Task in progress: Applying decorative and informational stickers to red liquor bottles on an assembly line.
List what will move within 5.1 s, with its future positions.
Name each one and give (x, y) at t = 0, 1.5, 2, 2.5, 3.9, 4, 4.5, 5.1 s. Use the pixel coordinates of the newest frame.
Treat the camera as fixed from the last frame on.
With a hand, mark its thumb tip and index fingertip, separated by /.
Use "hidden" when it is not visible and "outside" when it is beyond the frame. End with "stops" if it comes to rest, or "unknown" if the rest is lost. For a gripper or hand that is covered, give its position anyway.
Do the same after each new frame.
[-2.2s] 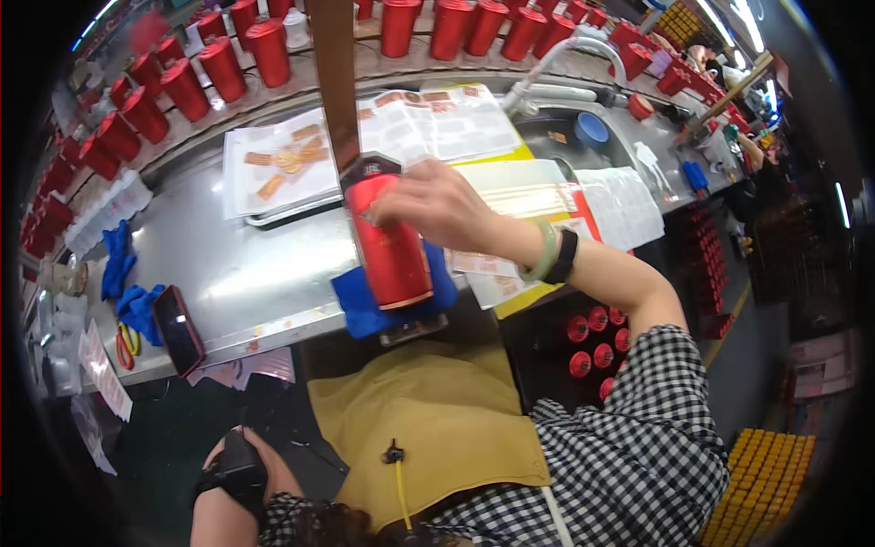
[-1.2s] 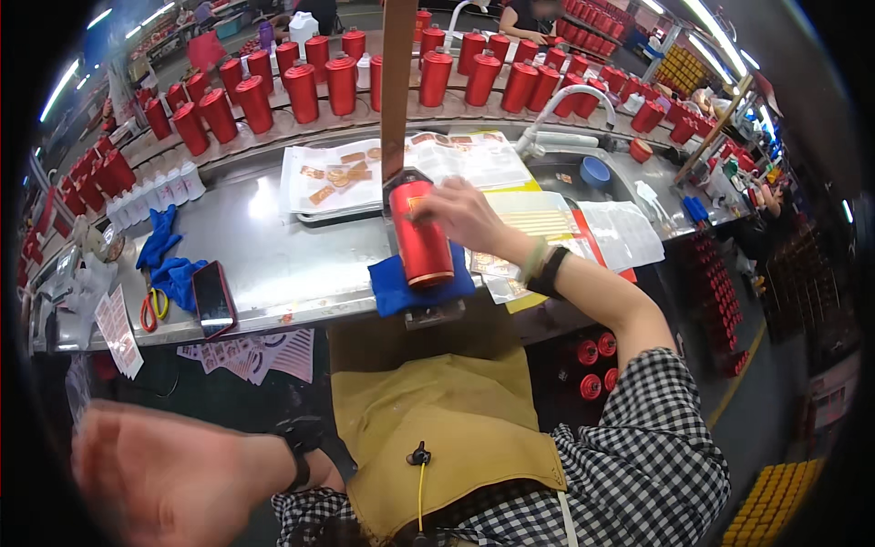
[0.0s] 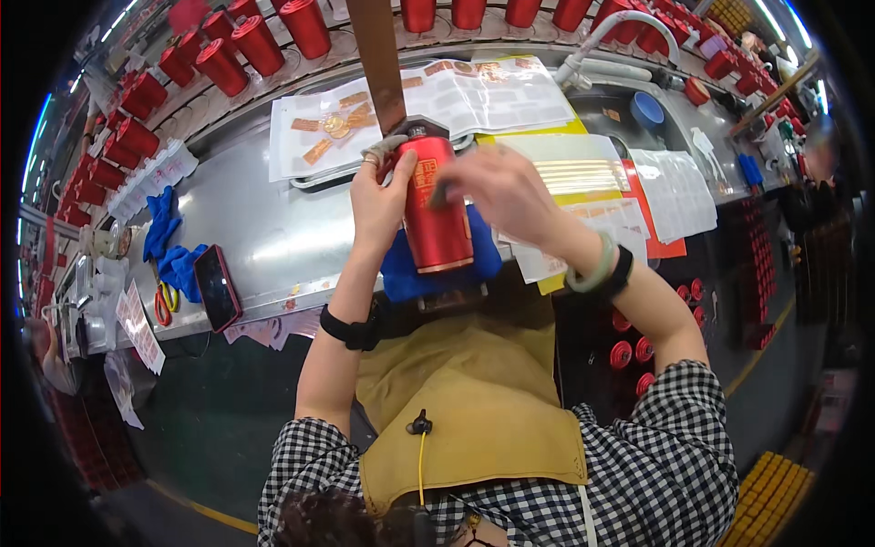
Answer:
small dark scraper card: (440, 194) (434, 258) (463, 209) (493, 158) (445, 200) (439, 218) (478, 234) (521, 252)
left hand: (407, 153)/(403, 142) (434, 267)/(414, 224) (447, 265)/(396, 217) (464, 267)/(424, 210) (428, 267)/(399, 215) (428, 266)/(400, 215) (430, 273)/(387, 207) (436, 247)/(395, 191)
right hand: (460, 187)/(449, 179) (463, 255)/(451, 245) (460, 250)/(450, 241) (496, 167)/(491, 152) (469, 216)/(458, 209) (467, 226)/(457, 220) (479, 288)/(465, 277) (509, 254)/(513, 235)

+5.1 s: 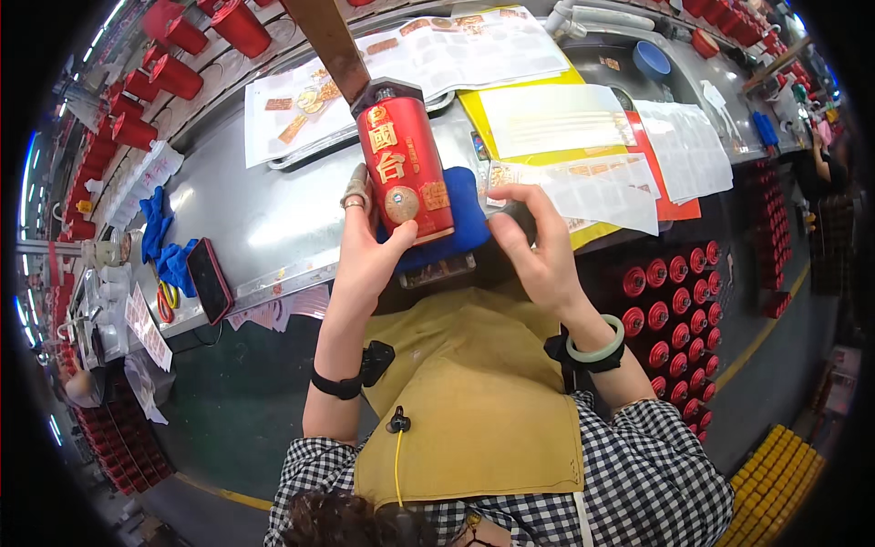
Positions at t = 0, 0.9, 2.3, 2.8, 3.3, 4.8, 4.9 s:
red bottle with gold lettering: (406, 170) (401, 165) (405, 167) (406, 171) (404, 171) (429, 229) (488, 254)
small dark scraper card: (509, 219) (471, 233) (456, 260) (496, 235) (498, 220) (624, 228) (620, 238)
left hand: (413, 219)/(369, 162) (424, 215)/(370, 167) (421, 272)/(398, 227) (416, 270)/(395, 230) (433, 237)/(380, 190) (399, 183)/(433, 178) (480, 253)/(472, 193)
right hand: (494, 222)/(498, 200) (439, 236)/(450, 217) (454, 247)/(459, 228) (494, 218)/(498, 201) (496, 205)/(501, 176) (584, 217)/(600, 189) (586, 230)/(599, 198)

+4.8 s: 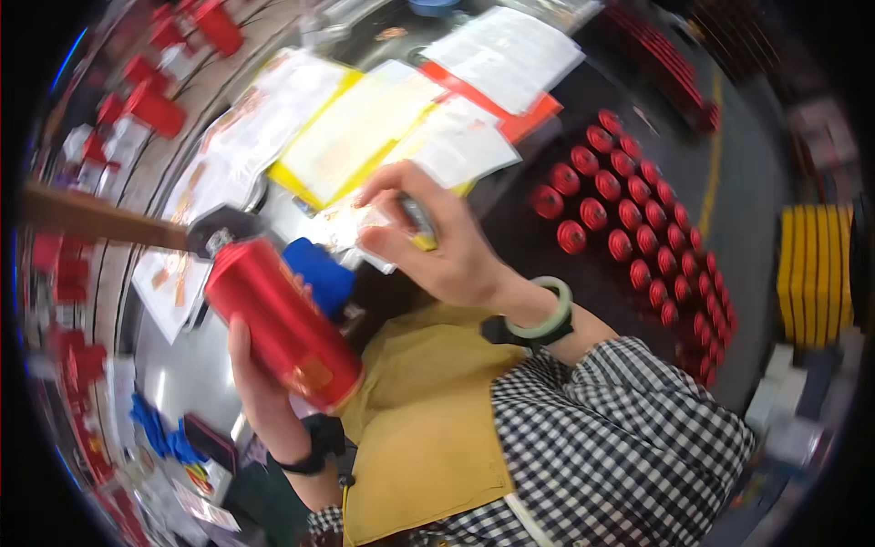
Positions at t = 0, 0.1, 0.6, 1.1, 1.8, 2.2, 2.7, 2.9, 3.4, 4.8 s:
red bottle with gold lettering: (282, 325) (325, 323) (532, 245) (521, 234) (529, 239) (529, 239) (529, 239) (529, 239) hidden hidden
small dark scraper card: (416, 219) (411, 236) (585, 249) (527, 239) (577, 239) (576, 229) (576, 217) (577, 218) hidden (352, 325)
plain red bottle: hidden hidden hidden hidden hidden hidden (95, 237) (102, 221) (110, 189) (246, 366)
left hand: (229, 315)/(269, 274) (298, 340)/(295, 272) (489, 316)/(431, 200) (356, 296)/(328, 256) (299, 310)/(279, 279) (240, 329)/(219, 303) (137, 270)/(116, 268) (106, 214)/(79, 228) (126, 171)/(101, 182) (242, 311)/(246, 291)
right hand: (359, 246)/(364, 203) (354, 267)/(356, 221) (551, 233)/(557, 224) (521, 235)/(523, 233) (569, 242)/(583, 235) (578, 239)/(586, 234) (565, 223)/(574, 207) (564, 227)/(576, 207) (514, 235)/(524, 216) (347, 361)/(281, 283)

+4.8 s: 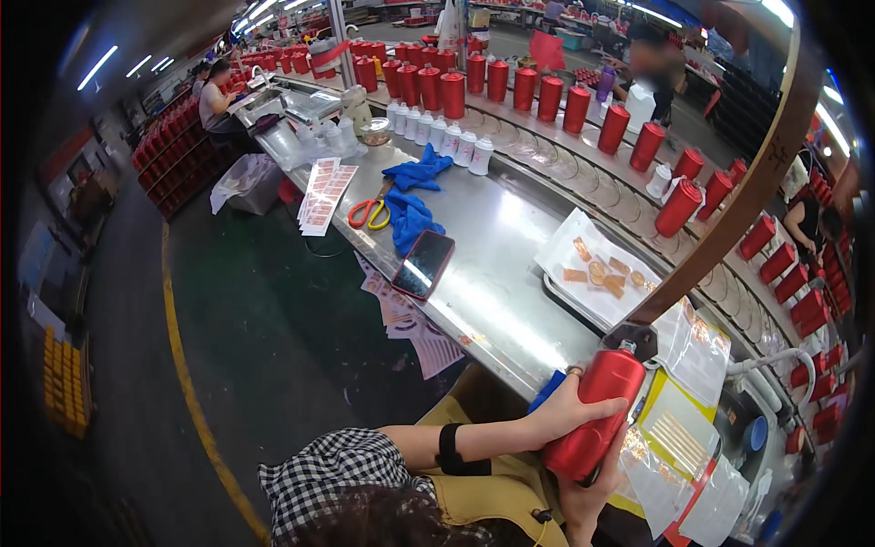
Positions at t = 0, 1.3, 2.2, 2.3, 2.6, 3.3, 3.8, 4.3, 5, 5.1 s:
small dark scraper card: (591, 475) (568, 453) hidden hidden hidden (577, 447) (608, 442) (608, 450) (617, 424) (616, 426)
plain red bottle: (595, 414) (619, 160) (648, 168) stops
plain red bottle: (453, 94) (453, 94) (453, 94) (453, 94) (575, 124) (610, 146) (560, 362) (606, 402) (621, 382) (622, 382)
left hand: (622, 404)/(598, 373) (615, 180)/(590, 145) (571, 116)/(543, 84) (570, 125)/(543, 93) (579, 134)/(554, 107) (614, 185)/(596, 139) (563, 311)/(572, 300) (605, 399)/(601, 373) (611, 372)/(610, 363) (614, 373)/(610, 361)
right hand: (551, 465)/(622, 422) (571, 434)/(577, 425) (573, 437)/(577, 431) (572, 438)/(576, 432) (570, 444)/(575, 436) (578, 436)/(582, 431) (585, 433)/(602, 404) (596, 429)/(626, 400) (604, 404)/(640, 387) (599, 407)/(639, 389)

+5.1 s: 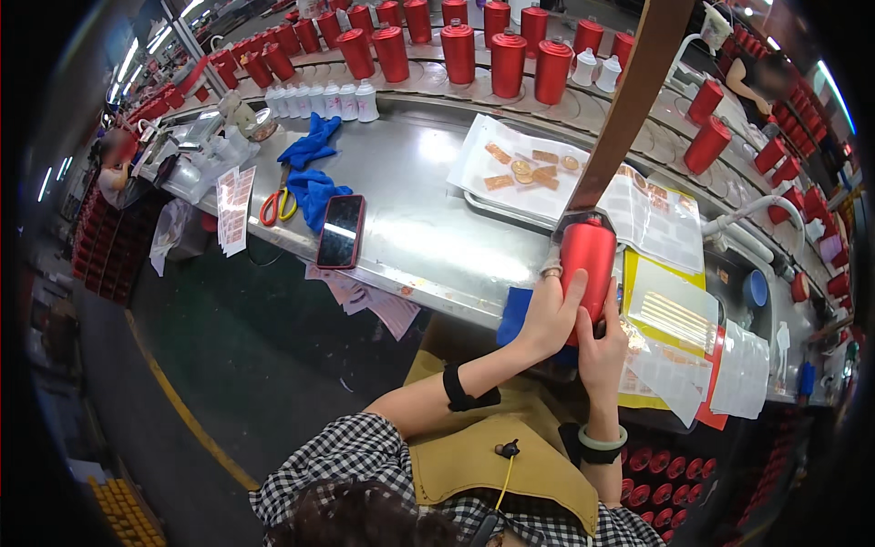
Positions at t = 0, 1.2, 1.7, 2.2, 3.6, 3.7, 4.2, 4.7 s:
small dark scraper card: (599, 328) (586, 352) (586, 350) (583, 344) (588, 346) (586, 345) (669, 365) (665, 360)
plain red bottle: (585, 282) (576, 297) (576, 291) (572, 287) (575, 289) (575, 287) (575, 284) (569, 284)
left hand: (576, 273)/(569, 260) (569, 278)/(566, 257) (573, 284)/(555, 239) (581, 282)/(565, 248) (583, 293)/(552, 246) (584, 292)/(555, 246) (565, 352)/(543, 276) (548, 340)/(538, 278)
right hand: (573, 314)/(612, 282) (559, 355)/(605, 295) (557, 352)/(608, 296) (559, 351)/(599, 294) (551, 358)/(596, 297) (552, 356)/(601, 295) (653, 358)/(656, 360) (657, 296)/(667, 301)

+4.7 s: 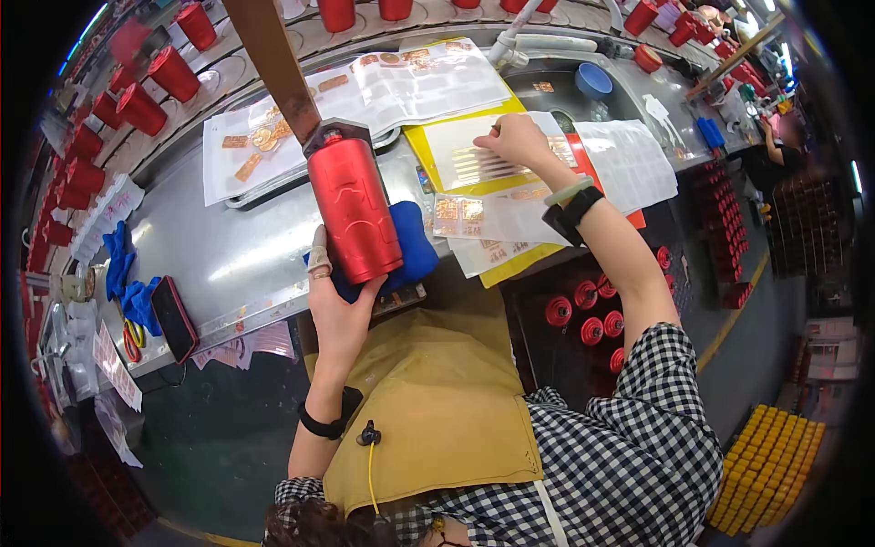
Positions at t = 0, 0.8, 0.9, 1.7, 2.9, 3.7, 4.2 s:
small dark scraper card: (520, 206) (493, 207) (488, 218) (435, 254) (447, 250) stops
thin gold sticker strip: hidden (440, 214) (435, 226) (382, 272) stops
left hand: (379, 272)/(324, 227) (386, 268)/(330, 223) (387, 267)/(331, 223) (368, 273)/(327, 230) (372, 280)/(366, 265) (380, 275)/(375, 263) (366, 280)/(344, 261)
right hand: (478, 147)/(495, 144) (460, 211)/(464, 212) (455, 223)/(458, 224) (394, 265)/(406, 264) (406, 261)/(417, 263) stops

